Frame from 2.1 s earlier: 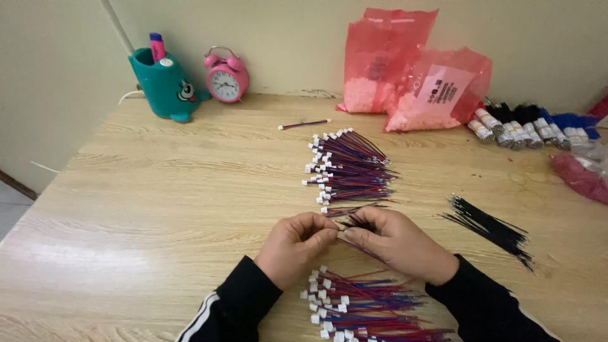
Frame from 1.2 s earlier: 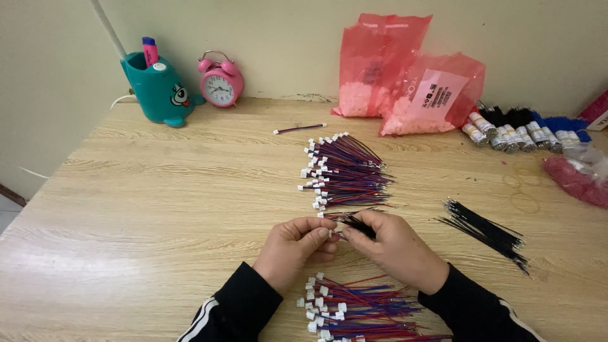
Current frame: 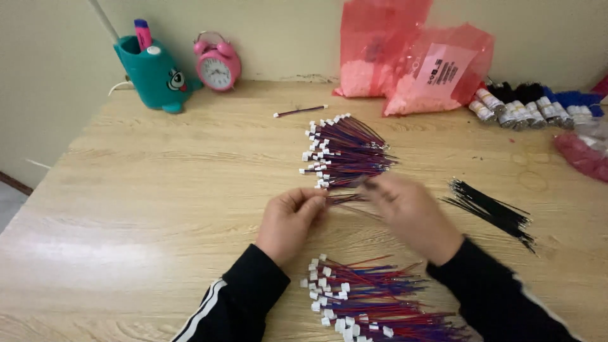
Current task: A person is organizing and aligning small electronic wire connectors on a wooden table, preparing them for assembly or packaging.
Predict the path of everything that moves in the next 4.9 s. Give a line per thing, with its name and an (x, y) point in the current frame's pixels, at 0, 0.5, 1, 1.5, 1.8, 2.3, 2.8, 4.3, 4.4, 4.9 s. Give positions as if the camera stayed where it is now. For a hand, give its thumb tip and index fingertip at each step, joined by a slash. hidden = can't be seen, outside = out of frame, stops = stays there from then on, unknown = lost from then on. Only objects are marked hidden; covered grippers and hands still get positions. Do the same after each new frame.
small bunch of black wires: (371, 184) (378, 176) (364, 183) (356, 200) (354, 209) (361, 206) (366, 206) (369, 182) (402, 164) (345, 217)
red-blue wire with white connector: hidden hidden hidden (342, 259) (347, 225) (345, 221) (342, 215) (353, 211) (349, 209) (340, 205)
left hand: (321, 199)/(326, 197) (339, 224)/(346, 207) (332, 244)/(333, 236) (328, 257)/(330, 248) (338, 223)/(338, 214) (336, 219)/(337, 214) (330, 216)/(335, 209) (331, 206)/(335, 199) (321, 203)/(325, 197) (318, 266)/(320, 255)
right hand: (372, 196)/(362, 192) (369, 182)/(365, 193) (367, 188)/(360, 203) (354, 203)/(355, 218) (348, 208)/(344, 219) (350, 209)/(346, 216) (351, 211)/(348, 211) (364, 198)/(357, 194) (391, 167)/(383, 167) (341, 219)/(338, 230)

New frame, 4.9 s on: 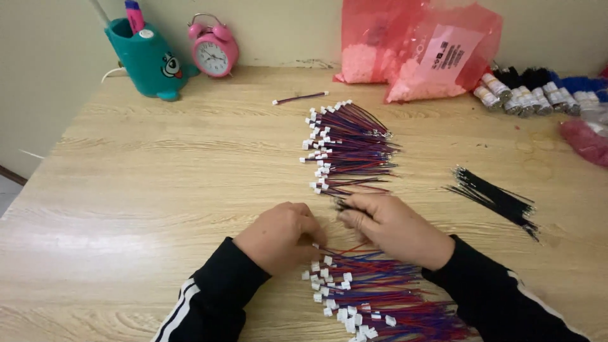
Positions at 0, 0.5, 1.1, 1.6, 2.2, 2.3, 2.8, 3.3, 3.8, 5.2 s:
small bunch of black wires: (346, 206) (364, 186) (354, 194) (366, 200) (366, 199) (366, 198) (364, 198) (355, 201) (352, 199) (355, 207)
red-blue wire with white connector: (337, 252) (347, 235) (357, 225) (342, 209) (341, 208) (341, 207) (340, 206) (337, 206) (337, 206) (339, 194)
left hand: (318, 255)/(320, 245) (323, 217)/(324, 215) (334, 206)/(333, 207) (333, 209)/(336, 200) (329, 207)/(327, 197) (328, 208)/(326, 197) (328, 207)/(325, 195) (328, 207)/(325, 195) (330, 205)/(324, 194) (340, 224)/(341, 219)
right hand: (341, 208)/(339, 219) (357, 194)/(373, 212) (345, 201)/(353, 215) (347, 204)/(349, 213) (346, 205)/(352, 211) (348, 205)/(352, 210) (347, 204)/(348, 207) (346, 208)/(347, 201) (341, 204)/(337, 198) (349, 211)/(344, 219)

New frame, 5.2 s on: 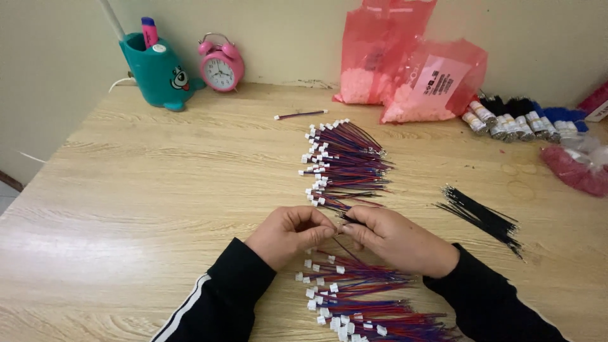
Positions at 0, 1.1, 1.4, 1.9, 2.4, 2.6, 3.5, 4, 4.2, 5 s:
small bunch of black wires: (351, 219) (361, 217) (361, 218) (359, 218) (357, 220) (354, 223) (351, 217) (363, 233) (361, 232) (347, 219)
red-blue wire with white connector: (347, 250) (336, 221) (336, 222) (338, 223) (338, 221) (336, 221) (329, 205) hidden hidden hidden
red-blue wire with white connector: hidden hidden hidden hidden hidden hidden (335, 255) (334, 235) (332, 232) (343, 237)
left hand: (337, 235)/(338, 230) (325, 213)/(331, 213) (326, 214)/(331, 214) (327, 213)/(333, 214) (330, 216)/(334, 216) (330, 217)/(333, 218) (314, 196)/(313, 192) (321, 225)/(329, 217) (330, 234)/(332, 221) (332, 228)/(333, 224)
right hand: (346, 222)/(341, 230) (342, 218)/(340, 222) (342, 221)/(341, 223) (345, 220)/(344, 228) (347, 222)/(346, 228) (343, 224)/(342, 227) (343, 216)/(334, 218) (354, 247)/(357, 242) (351, 245)/(351, 244) (346, 227)/(349, 233)

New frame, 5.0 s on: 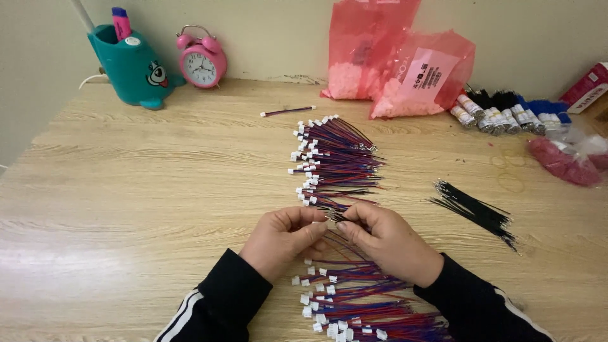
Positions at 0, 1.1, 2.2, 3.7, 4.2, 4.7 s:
small bunch of black wires: (340, 218) (359, 217) (345, 220) (346, 218) (355, 218) (358, 218)
red-blue wire with white connector: (337, 237) (331, 223) (333, 226) (332, 228) (332, 225) (330, 222)
left hand: (325, 227)/(326, 223) (319, 225)/(327, 213) (319, 226)/(322, 219) (323, 221)/(324, 219) (322, 221)/(326, 218) (320, 225)/(321, 211)
right hand: (340, 225)/(343, 232) (338, 222)/(334, 223) (336, 225)/(343, 219) (339, 222)/(340, 230) stops

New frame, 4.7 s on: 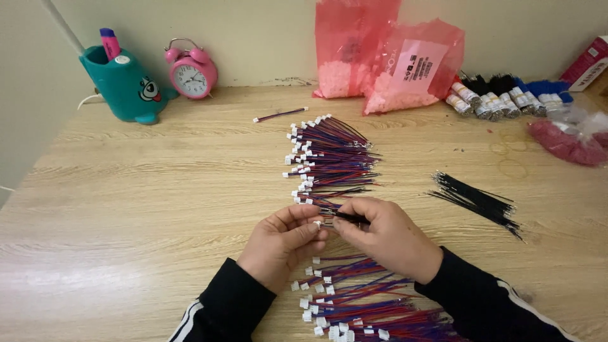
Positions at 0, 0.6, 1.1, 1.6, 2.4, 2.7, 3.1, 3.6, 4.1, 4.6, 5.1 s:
small bunch of black wires: (352, 219) (351, 220) (347, 217) (344, 218) (353, 227) (356, 219) (359, 208) (367, 218) (381, 209) (351, 211) (358, 210)
red-blue wire with white connector: (325, 224) (326, 225) (325, 222) (325, 224) (342, 209) (329, 185) (345, 189) stops
red-blue wire with white connector: hidden hidden hidden hidden hidden hidden (347, 265) (350, 270) (363, 266) (366, 241) (344, 225)
left hand: (316, 228)/(316, 213) (315, 225)/(315, 212) (315, 224)/(311, 210) (319, 225)/(317, 212) (346, 282)/(356, 269) (347, 282)/(352, 275) (315, 258)/(315, 239) (324, 276)/(324, 268) (340, 266)/(333, 270) (337, 215)/(338, 217) (334, 219)/(334, 219)
right hand: (335, 222)/(337, 229) (333, 225)/(335, 229) (334, 225)/(339, 229) (330, 222)/(339, 230) (353, 234)/(349, 229) (332, 198)/(331, 196) (362, 214)/(353, 222) (357, 222)/(362, 234) (365, 214)/(357, 215) (348, 216)/(343, 223) (342, 217)/(337, 220)

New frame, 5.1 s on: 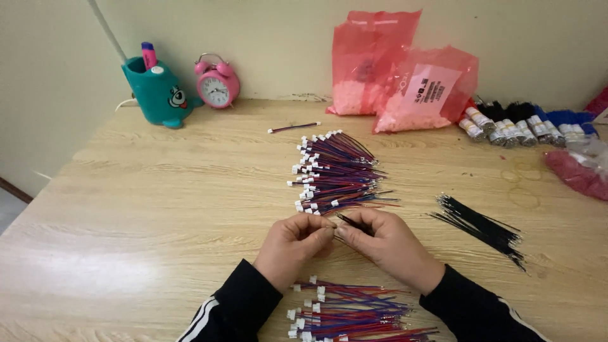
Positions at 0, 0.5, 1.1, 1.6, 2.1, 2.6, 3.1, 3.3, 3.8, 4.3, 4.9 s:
small bunch of black wires: (355, 224) (363, 226) (358, 229) (356, 218) (348, 226) (343, 236) (345, 229) (347, 230) (365, 226) (364, 228) (361, 231)
red-blue wire with white connector: (340, 237) (338, 234) (355, 252) (345, 236) (331, 217) (331, 217) (331, 217) (331, 217) hidden hidden hidden
red-blue wire with white connector: hidden hidden hidden (339, 285) (343, 284) (345, 262) (358, 259) (359, 260) (339, 238) stops
left hand: (332, 230)/(332, 231) (321, 227)/(323, 223) (325, 229)/(328, 223) (328, 227)/(330, 220) (319, 283)/(319, 272) (322, 254)/(325, 243) (333, 239)/(333, 240) (332, 239)/(332, 240) (324, 233)/(329, 225) stops
right hand: (339, 229)/(334, 232) (345, 230)/(342, 233) (341, 233)/(340, 235) (347, 221)/(342, 224) (345, 233)/(341, 233) (342, 243)/(338, 243) (342, 237)/(344, 248) (341, 237)/(341, 246) (346, 235)/(343, 233) (344, 238)/(344, 235) (341, 238)/(342, 239)

